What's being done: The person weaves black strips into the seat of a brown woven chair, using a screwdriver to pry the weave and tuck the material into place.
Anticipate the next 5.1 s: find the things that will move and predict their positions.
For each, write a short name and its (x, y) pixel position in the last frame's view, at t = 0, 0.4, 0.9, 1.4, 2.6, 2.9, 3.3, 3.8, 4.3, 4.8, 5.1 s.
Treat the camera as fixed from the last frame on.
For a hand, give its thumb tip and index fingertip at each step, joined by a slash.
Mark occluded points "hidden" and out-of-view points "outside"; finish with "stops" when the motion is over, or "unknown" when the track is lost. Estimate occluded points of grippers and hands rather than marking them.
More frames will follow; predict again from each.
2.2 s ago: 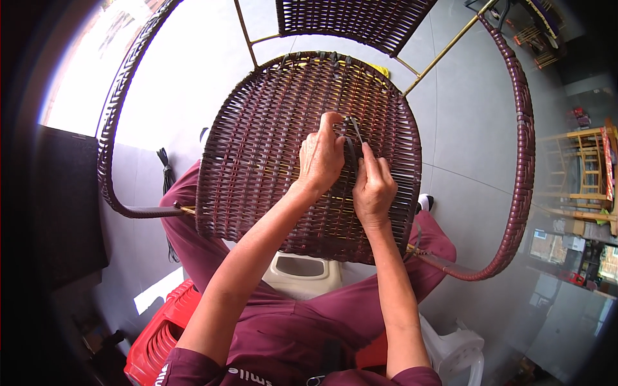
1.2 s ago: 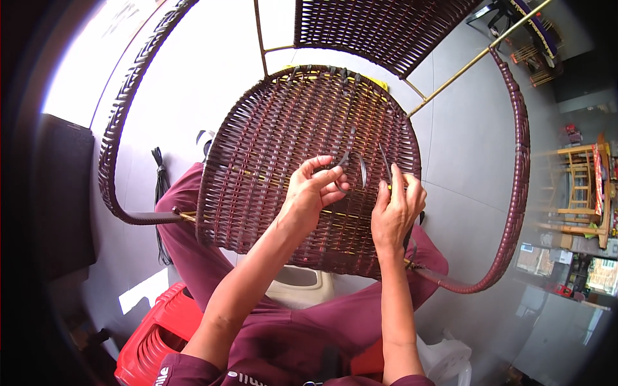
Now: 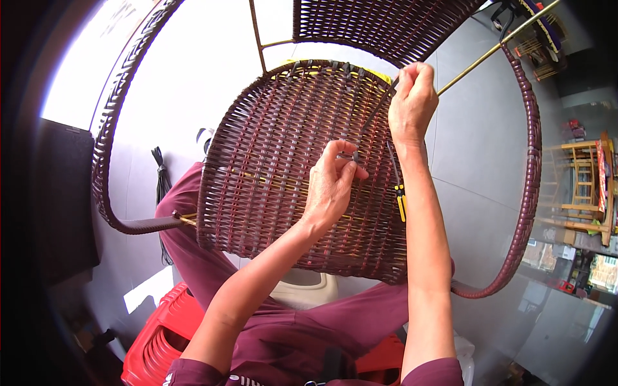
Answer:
black weaving strip: (377, 108) (370, 112) (378, 101) (381, 81) (373, 75) (375, 74) (373, 84) (346, 127) (331, 183) stops
left hand: (351, 165)/(351, 151) (351, 163)/(352, 148) (352, 164)/(354, 148) (358, 148)/(352, 139) (355, 150)/(344, 133) (359, 116)/(352, 88) (373, 94)/(378, 93) (344, 132)/(349, 150) (320, 158)/(324, 173) (314, 155)/(319, 165) (312, 155)/(317, 165)
right hand: (403, 70)/(407, 72) (375, 107)/(385, 102) (367, 108)/(370, 111) (375, 83)/(376, 86) (371, 58)/(370, 59) (373, 69)/(374, 73) (363, 118)/(358, 121) (389, 182)/(406, 167) (386, 186)/(399, 170) (368, 239)/(372, 231) (346, 268)/(346, 254)

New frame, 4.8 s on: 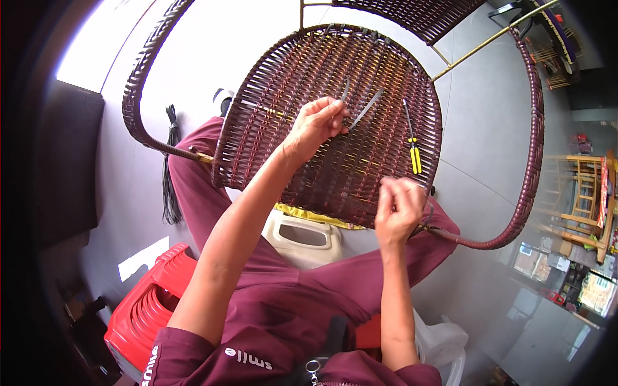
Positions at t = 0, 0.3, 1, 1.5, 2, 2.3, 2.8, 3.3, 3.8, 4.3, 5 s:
black weaving strip: (352, 124) (352, 123) (351, 125) (352, 124) (338, 122) (336, 123) (350, 27) (350, 27) (350, 27) (350, 27) hidden
left hand: (340, 102)/(343, 112) (338, 102)/(342, 111) (338, 102)/(344, 111) (339, 102)/(344, 111) (308, 114)/(317, 116) (290, 122)/(300, 120) (280, 228)/(285, 205) (280, 219)/(285, 192) (280, 219)/(280, 189) (279, 215)/(286, 189) (260, 206)/(269, 185)
right hand: (385, 187)/(389, 177) (359, 219)/(361, 202) (356, 219)/(358, 203) (359, 220)/(359, 204) (363, 222)/(362, 207) (359, 226)/(360, 208) (328, 228)/(333, 206) (333, 224)/(332, 205) (331, 223)/(329, 204) (332, 219)/(329, 203) (318, 220)/(316, 200)

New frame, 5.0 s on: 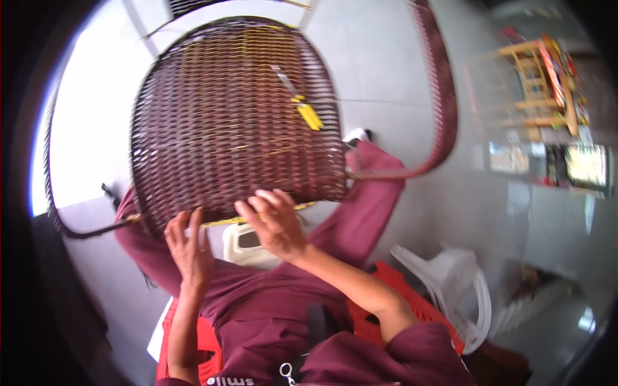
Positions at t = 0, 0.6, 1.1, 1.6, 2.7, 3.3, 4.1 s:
yellow-handled screwdriver: (297, 99) (297, 99) (297, 99) (246, 208) (233, 214) (227, 210) (235, 214)
left hand: (198, 231)/(195, 208) (204, 222)/(199, 213) (207, 219)/(202, 209) (216, 223)/(205, 206) (217, 223)/(206, 208) unknown

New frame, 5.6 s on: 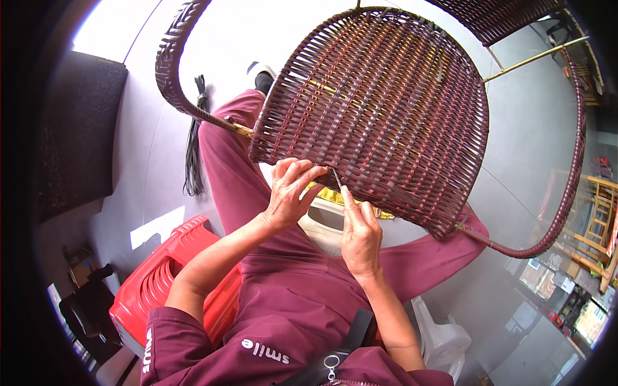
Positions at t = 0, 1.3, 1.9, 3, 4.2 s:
yellow-handled screwdriver: (348, 201) (343, 198) (356, 202) (460, 161) hidden
left hand: (319, 189)/(324, 170) (320, 188)/(323, 171) (318, 188)/(327, 170) (331, 201)/(339, 172) (365, 169)/(364, 128)
right hand: (348, 213)/(345, 188) (343, 211)/(342, 188) (356, 216)/(350, 192) (453, 167)/(462, 152) (447, 71)/(438, 75)

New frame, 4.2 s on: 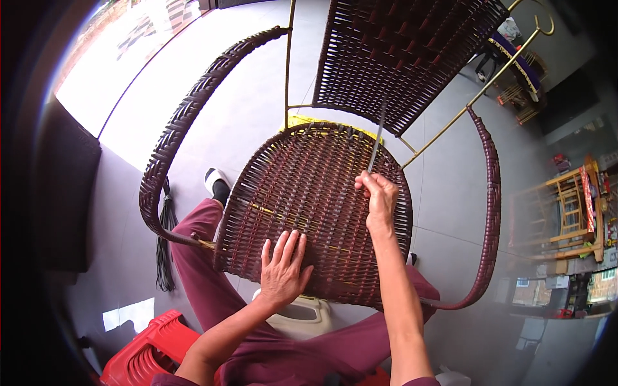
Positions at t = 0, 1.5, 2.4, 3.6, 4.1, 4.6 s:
yellow-handled screwdriver: hidden hidden (390, 248) (381, 218) (372, 209) (368, 212)
black weaving strip: (373, 159) (354, 203) (349, 210) (339, 219) (339, 224) (340, 225)
left hand: (309, 268)/(303, 236) (365, 227)/(363, 232) (357, 176)/(359, 187) (352, 185)/(353, 193) (348, 189)/(351, 199) (350, 189)/(352, 200)
right hand: (365, 172)/(358, 178) (369, 223)/(368, 223) (386, 256)/(393, 244) (380, 224)/(380, 210) (371, 210)/(370, 199) (366, 222)/(368, 204)

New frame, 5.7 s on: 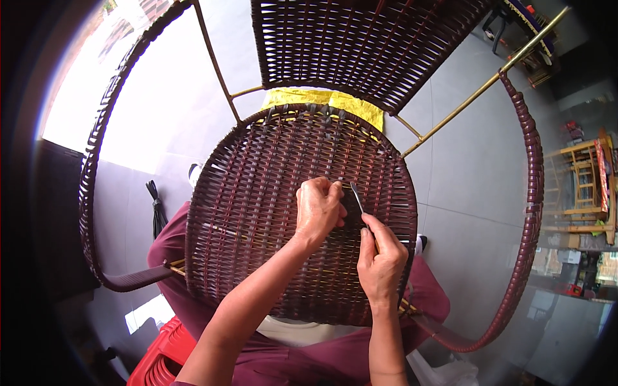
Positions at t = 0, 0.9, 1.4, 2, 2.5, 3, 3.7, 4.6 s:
yellow-handled screwdriver: (366, 220) (360, 213) (360, 214) (360, 213) (368, 213) (365, 209) (356, 205) (356, 208)
black weaving strip: (343, 190) (344, 190) (347, 194) (347, 196) (351, 204) (351, 202) (343, 188) (339, 187)
left hand: (339, 182)/(340, 199) (342, 180)/(341, 196) (344, 181)/(343, 195) (341, 184)/(341, 198) (342, 184)/(339, 191) (343, 187)/(339, 175) (339, 190)/(338, 174) (333, 185)/(328, 172)
right hand: (366, 229)/(366, 214) (358, 224)/(361, 204) (359, 223)/(360, 206) (362, 224)/(361, 209) (368, 221)/(368, 207) (364, 212)/(363, 200) (353, 217)/(356, 196) (354, 215)/(361, 197)

